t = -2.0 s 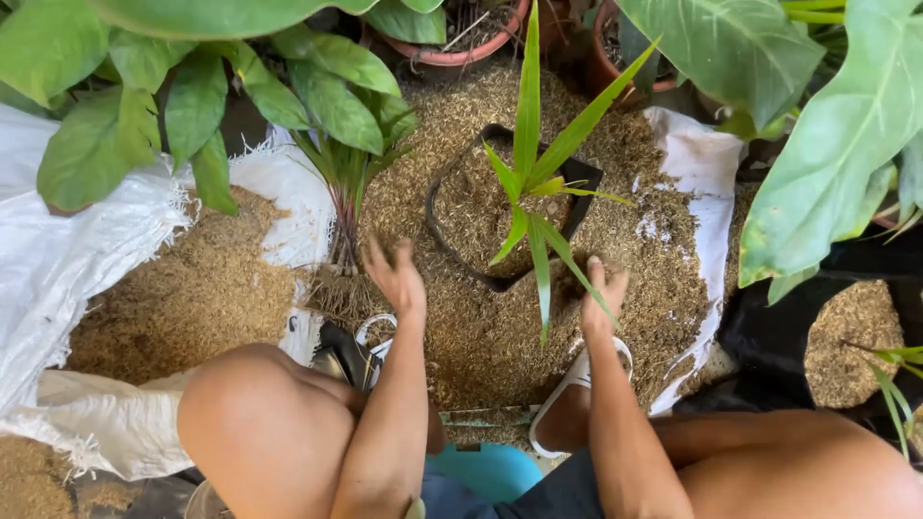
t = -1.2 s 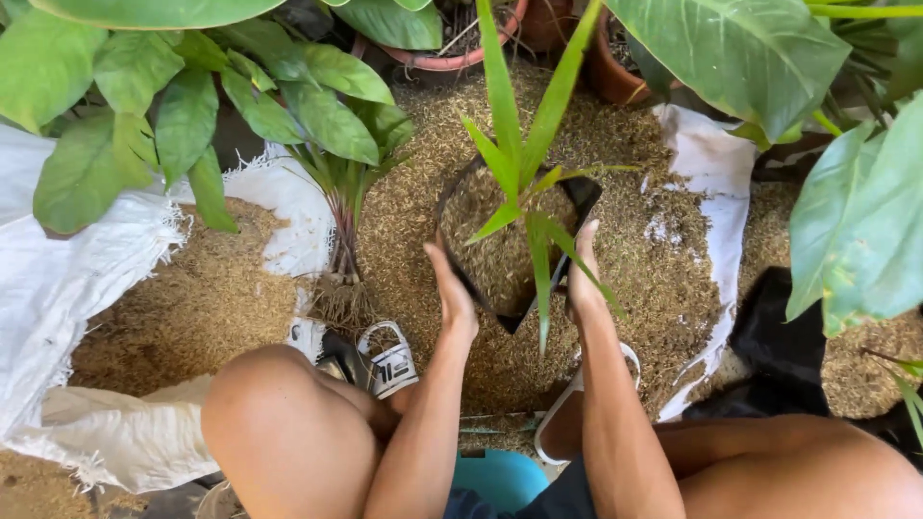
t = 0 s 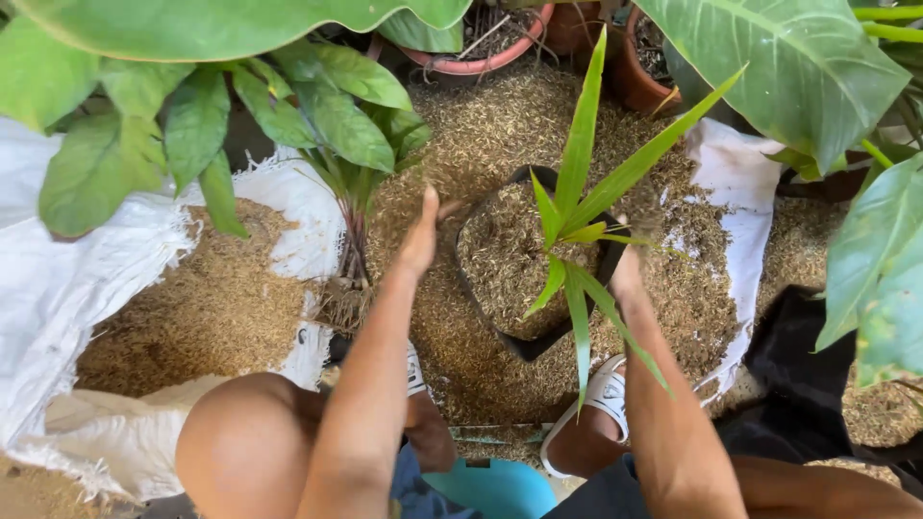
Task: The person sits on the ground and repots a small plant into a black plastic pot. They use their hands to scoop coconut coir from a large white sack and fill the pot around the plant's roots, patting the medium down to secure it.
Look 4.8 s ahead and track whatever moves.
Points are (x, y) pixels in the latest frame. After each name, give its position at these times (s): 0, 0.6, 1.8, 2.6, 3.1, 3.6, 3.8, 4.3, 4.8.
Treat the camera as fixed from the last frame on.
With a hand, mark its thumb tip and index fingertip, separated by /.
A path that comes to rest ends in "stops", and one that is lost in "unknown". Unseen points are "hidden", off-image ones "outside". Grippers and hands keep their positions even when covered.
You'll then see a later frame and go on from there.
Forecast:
left hand: (427, 186)/(463, 206) (523, 341)/(469, 304) (444, 265)/(446, 256) (551, 262)/(541, 208) (542, 297)/(543, 219) (523, 276)/(528, 257) (501, 256)/(502, 249) (498, 258)/(510, 240) (527, 273)/(535, 237)
right hand: (608, 189)/(590, 195) (540, 296)/(548, 287) (666, 301)/(665, 284) (593, 225)/(598, 208) (576, 242)/(576, 212) (558, 282)/(530, 217) (571, 273)/(546, 247) (562, 294)/(536, 269) (557, 261)/(555, 222)

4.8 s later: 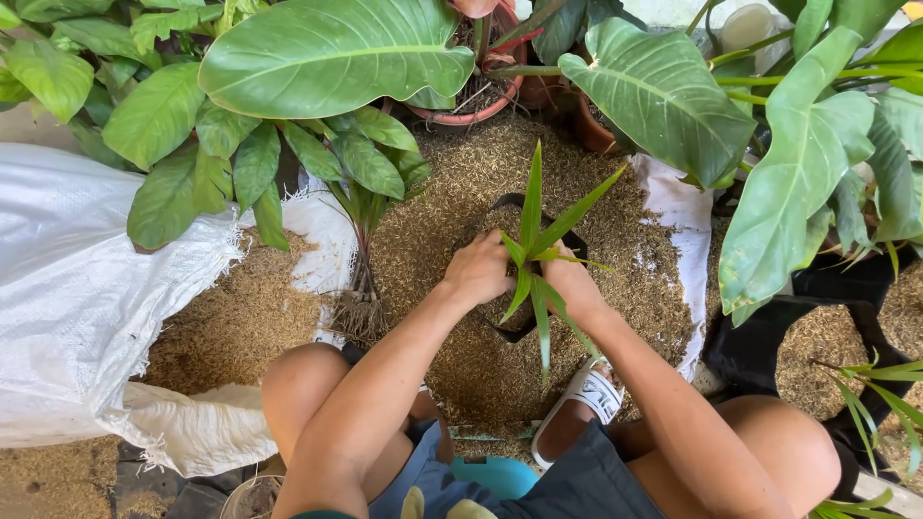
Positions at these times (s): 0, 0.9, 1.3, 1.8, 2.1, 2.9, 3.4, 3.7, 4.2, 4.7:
left hand: (510, 282)/(516, 255) (490, 275)/(500, 263) (486, 270)/(499, 260) (506, 280)/(505, 280) (502, 271)/(504, 278) (522, 254)/(518, 258) (491, 268)/(514, 247) (502, 281)/(507, 277) (505, 288)/(512, 264) (485, 270)/(479, 249)
right hand: (534, 275)/(531, 244) (536, 287)/(528, 271) (540, 286)/(533, 281) (546, 288)/(535, 264) (557, 280)/(545, 257) (543, 269)/(528, 243) (527, 288)/(514, 272) (540, 289)/(522, 267) (555, 304)/(534, 268) (539, 284)/(528, 284)

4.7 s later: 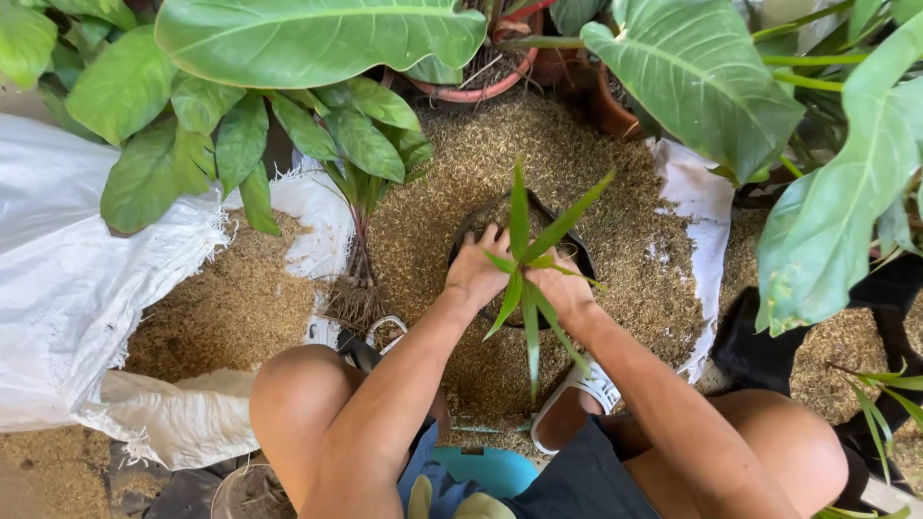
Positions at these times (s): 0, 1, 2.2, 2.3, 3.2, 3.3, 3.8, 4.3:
left hand: (488, 261)/(483, 238) (501, 272)/(510, 278) (495, 264)/(513, 260) (495, 268)/(518, 259) (477, 292)/(499, 246) (482, 296)/(497, 268) (491, 275)/(492, 270) (502, 270)/(506, 243)
right hand: (546, 277)/(534, 276) (545, 266)/(538, 261) (540, 267)/(531, 260) (537, 264)/(530, 254) (528, 277)/(524, 257) (531, 263)/(533, 246) (566, 288)/(554, 288) (603, 276)/(602, 265)

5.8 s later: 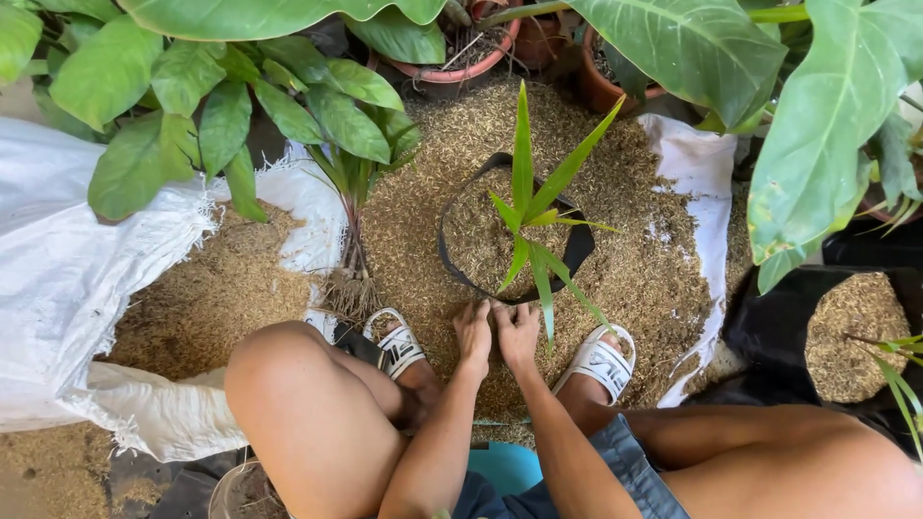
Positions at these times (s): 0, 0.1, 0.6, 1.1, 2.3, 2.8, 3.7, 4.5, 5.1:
left hand: (490, 297)/(472, 304) (494, 295)/(484, 304) (460, 298)/(471, 307) (480, 197)/(456, 202) (503, 197)/(497, 175) (494, 266)/(495, 219) (495, 255)/(497, 234) (491, 243)/(494, 234) (502, 246)/(496, 242)
right hand: (496, 304)/(514, 289) (498, 306)/(513, 294) (579, 300)/(576, 291) (551, 218)/(561, 218) (516, 211)/(514, 201) (523, 248)/(516, 224) (533, 258)/(521, 238) (528, 248)/(521, 242) (538, 265)/(522, 241)

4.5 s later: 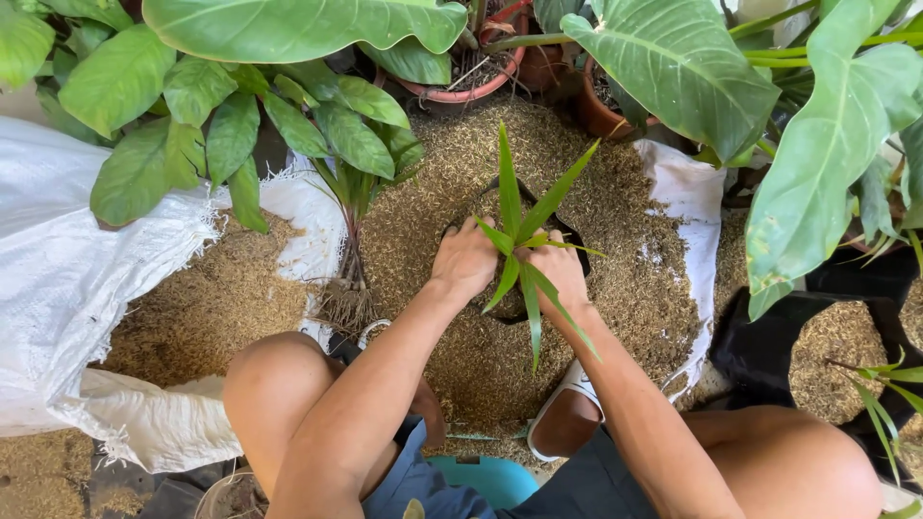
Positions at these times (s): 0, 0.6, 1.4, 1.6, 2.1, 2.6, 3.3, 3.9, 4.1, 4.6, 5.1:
left hand: (492, 259)/(494, 251) (503, 263)/(497, 258) (487, 254)/(494, 261) (485, 243)/(520, 231) (491, 255)/(495, 263) (494, 250)/(499, 266) (498, 325)/(495, 314) (490, 280)/(497, 246) (499, 288)/(503, 241) (491, 259)/(492, 267) (494, 241)/(503, 251)
right hand: (527, 265)/(520, 258) (537, 282)/(521, 258) (537, 273)/(513, 248) (535, 271)/(511, 239) (533, 278)/(522, 273) (527, 275)/(529, 265) (527, 304)/(524, 293) (532, 262)/(529, 252) (530, 270)/(533, 247) (531, 279)/(526, 271) (514, 264)/(513, 255)

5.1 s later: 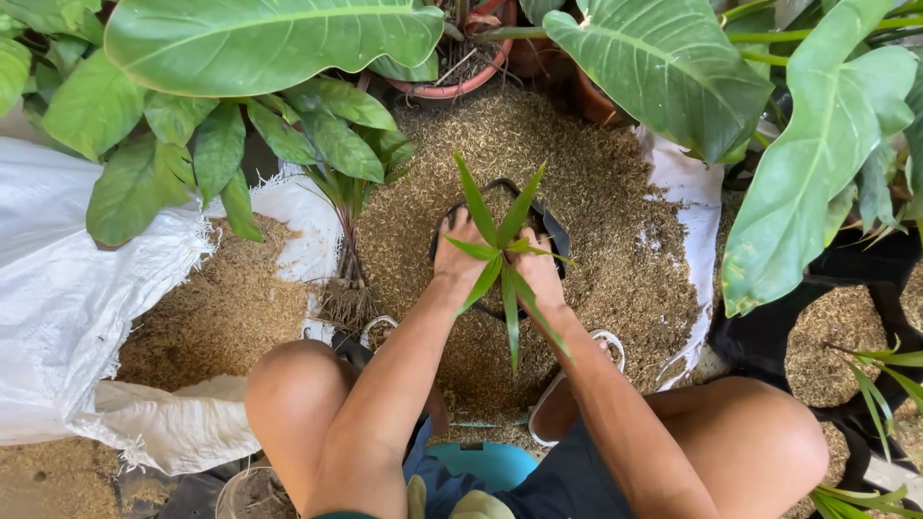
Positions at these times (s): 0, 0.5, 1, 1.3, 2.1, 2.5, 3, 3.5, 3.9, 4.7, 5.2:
black plastic grow bag with palm seedling: (500, 249) (500, 249) (500, 249) (500, 249) (500, 249) (500, 249) (500, 249) (502, 249) (504, 228) stops
left hand: (485, 239)/(495, 249) (478, 253)/(490, 231) (492, 259)/(501, 238) (493, 255)/(502, 236) (500, 263)/(501, 233) (494, 309)/(485, 266) (479, 268)/(497, 229) (420, 232)/(440, 258) (420, 205)/(439, 235) (445, 274)/(430, 271) (509, 313)/(497, 308)
right hand: (508, 257)/(507, 248) (516, 266)/(517, 263) (534, 249)/(527, 236) (516, 261)/(516, 242) (526, 266)/(520, 245) (494, 312)/(514, 269) (520, 283)/(511, 235) (596, 249)/(549, 256) (606, 221)/(549, 239) (513, 298)/(538, 284) (521, 297)/(531, 291)

